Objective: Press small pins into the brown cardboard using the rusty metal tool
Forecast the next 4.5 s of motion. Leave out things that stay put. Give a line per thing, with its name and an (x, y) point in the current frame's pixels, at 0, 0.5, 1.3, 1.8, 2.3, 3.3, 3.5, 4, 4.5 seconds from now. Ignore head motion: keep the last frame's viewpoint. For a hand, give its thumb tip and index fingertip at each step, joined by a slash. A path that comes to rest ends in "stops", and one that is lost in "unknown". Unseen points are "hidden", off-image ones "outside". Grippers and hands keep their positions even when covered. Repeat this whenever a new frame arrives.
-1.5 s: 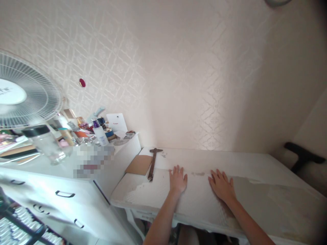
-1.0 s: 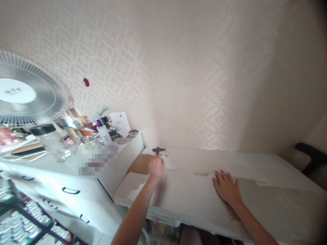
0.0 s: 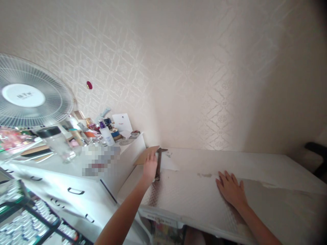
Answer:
brown cardboard piece: (147, 156) (197, 168) (204, 170) stops
small metal pin: hidden hidden hidden hidden (182, 150) (193, 158) stops
left hand: (152, 162)/(156, 155) (215, 182)/(214, 171) (175, 157)/(176, 156) (169, 153)/(169, 154) (180, 153)/(181, 153) (193, 161)/(195, 162) (194, 161)/(195, 162) (193, 162)/(195, 161) (165, 163)/(160, 160)
right hand: (218, 180)/(220, 173) (222, 180)/(222, 173) (213, 169)/(212, 165) stops

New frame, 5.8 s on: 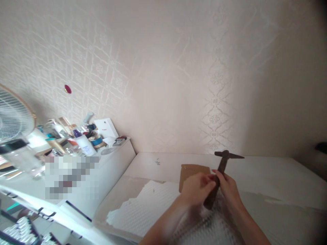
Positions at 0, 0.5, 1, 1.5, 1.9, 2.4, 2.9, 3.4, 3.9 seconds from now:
rusty metal hammer: (218, 176) (199, 166) (188, 167) (178, 165) (180, 167) stops
left hand: (213, 183)/(209, 180) (185, 172)/(183, 160) (189, 176)/(185, 161) stops
right hand: (214, 170)/(211, 171) (208, 177)/(206, 169) (204, 181)/(202, 172) (196, 182)/(193, 173) (198, 182)/(195, 173) (200, 181)/(197, 173) stops

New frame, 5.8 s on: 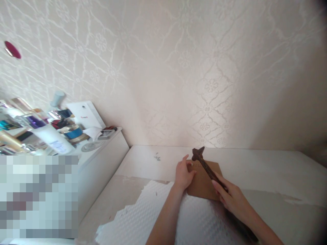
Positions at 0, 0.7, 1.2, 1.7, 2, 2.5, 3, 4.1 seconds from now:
rusty metal hammer: (215, 182) (214, 182) (214, 182) (215, 183) (215, 182) (234, 176) (245, 177) (245, 183)
left hand: (194, 173)/(189, 156) (194, 173)/(188, 156) (195, 173)/(188, 156) (195, 173)/(188, 156) (195, 173)/(188, 156) (194, 171)/(189, 156) (155, 157)/(156, 155) (175, 157)/(176, 155)

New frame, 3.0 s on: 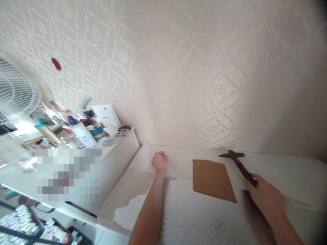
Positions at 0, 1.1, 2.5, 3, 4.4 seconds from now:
rusty metal hammer: (251, 179) (251, 185) (251, 185) (251, 185) (225, 181)
small metal pin: hidden (183, 156) (198, 165) stops
left hand: (164, 155)/(164, 153) (182, 156)/(183, 154) (197, 166)/(200, 165) (197, 167)/(200, 166) (196, 167)/(197, 161)
right hand: (248, 179)/(249, 175) (220, 178)/(220, 166) (210, 184)/(207, 174) (214, 181)/(211, 172) (226, 181)/(217, 170)

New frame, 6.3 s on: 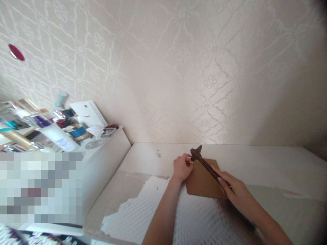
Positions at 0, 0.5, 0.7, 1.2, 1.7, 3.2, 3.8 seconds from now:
rusty metal hammer: (218, 177) (217, 177) (226, 175) (264, 181) (261, 185) stops
left hand: (190, 165)/(192, 158) (190, 165)/(192, 158) (190, 165)/(192, 158) (184, 161)/(185, 155) (158, 148)/(159, 147) (194, 162)/(196, 162) (193, 163)/(196, 163)
right hand: (220, 179)/(210, 168) (220, 179)/(210, 168) (225, 176)/(218, 163) (256, 176)/(257, 170) (217, 175)/(216, 164) (198, 183)/(196, 172) (198, 183)/(196, 172)

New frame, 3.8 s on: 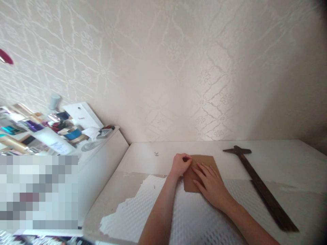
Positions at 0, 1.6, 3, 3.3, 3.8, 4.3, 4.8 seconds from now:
rusty metal hammer: (256, 180) (252, 171) (218, 176) stops
left hand: (190, 160)/(193, 160) (185, 151)/(192, 156) (190, 158)/(192, 157) (191, 162)/(192, 157) stops
right hand: (195, 180)/(193, 169) (249, 166)/(246, 156) (215, 175)/(207, 164) stops

